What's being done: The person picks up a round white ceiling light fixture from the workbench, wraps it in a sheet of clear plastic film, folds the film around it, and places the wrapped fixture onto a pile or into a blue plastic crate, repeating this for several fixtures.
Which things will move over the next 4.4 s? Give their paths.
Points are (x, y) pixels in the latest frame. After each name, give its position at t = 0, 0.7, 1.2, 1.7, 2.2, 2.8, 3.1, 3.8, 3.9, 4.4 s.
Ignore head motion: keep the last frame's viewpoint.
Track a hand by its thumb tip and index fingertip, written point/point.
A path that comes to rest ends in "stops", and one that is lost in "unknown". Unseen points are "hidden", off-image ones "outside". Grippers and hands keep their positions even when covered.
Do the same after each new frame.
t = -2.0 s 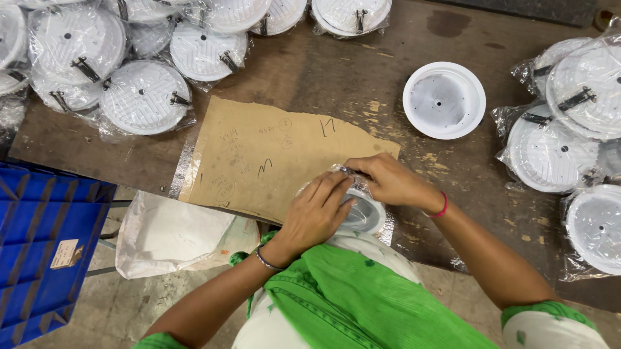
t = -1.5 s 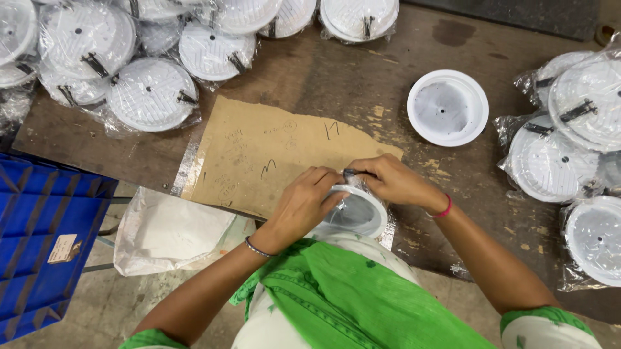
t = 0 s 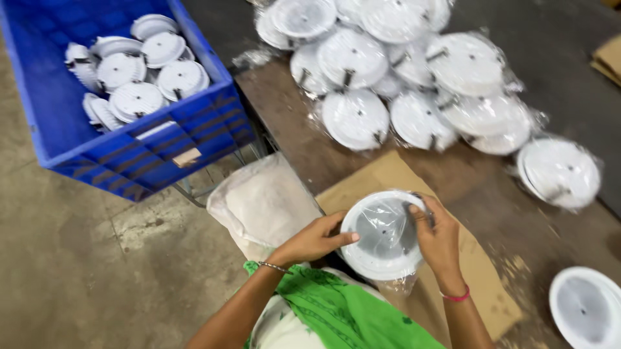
round white light fixture in clear plastic wrap: (385, 234) (295, 63) outside outside hidden hidden hidden hidden hidden hidden
round white light fixture with black clips: (587, 310) (587, 310) (587, 310) (587, 310) (587, 310) (597, 305) (554, 286) (522, 282) (522, 282) (511, 284)
left hand: (355, 236)/(357, 216) (287, 75)/(289, 63) (302, 1)/outside (287, 14)/outside (375, 209)/(372, 177) (384, 213)/(377, 184) (380, 209)/(376, 185) (380, 211)/(375, 191) (380, 212)/(376, 192) (388, 213)/(384, 194)
right hand: (412, 208)/(414, 196) (355, 196)/(370, 172) (387, 231)/(399, 218) (380, 227)/(393, 213) (455, 274)/(474, 258) (584, 340)/(589, 334) (581, 333)/(572, 321) (550, 324)/(545, 313) (550, 324)/(545, 313) (509, 317)/(516, 308)

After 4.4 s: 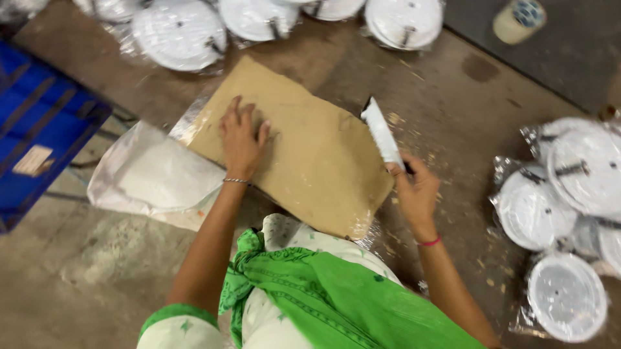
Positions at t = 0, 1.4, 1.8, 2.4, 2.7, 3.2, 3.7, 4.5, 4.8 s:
round white light fixture with black clips: (382, 136) (332, 124) stops
clear plastic film bag: hidden hidden hidden hidden (190, 163) (148, 177) (244, 155) (269, 160) (266, 150)
left hand: (266, 123)/(252, 105) (190, 172)/(191, 175) (228, 187)/(230, 189) (225, 179)/(225, 176) (190, 166)/(185, 156) (113, 138)/(133, 135) (199, 111)/(207, 114) (250, 123)/(244, 118) (218, 111)/(217, 113)
right hand: (392, 165)/(396, 155) (216, 139)/(220, 110) unknown

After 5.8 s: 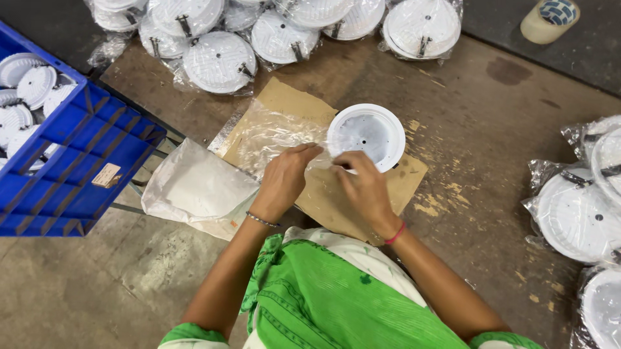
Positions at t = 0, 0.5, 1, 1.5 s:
round white light fixture with black clips: (366, 139) (366, 139) (372, 134) (356, 181)
clear plastic film bag: (281, 143) (284, 156) (275, 162) (270, 155)
left hand: (297, 166)/(319, 148) (285, 158)/(288, 124) (290, 154)/(302, 136) (321, 164)/(338, 133)
right hand: (336, 168)/(343, 155) (330, 198)/(319, 189) (385, 165)/(376, 152) (395, 182)/(385, 176)

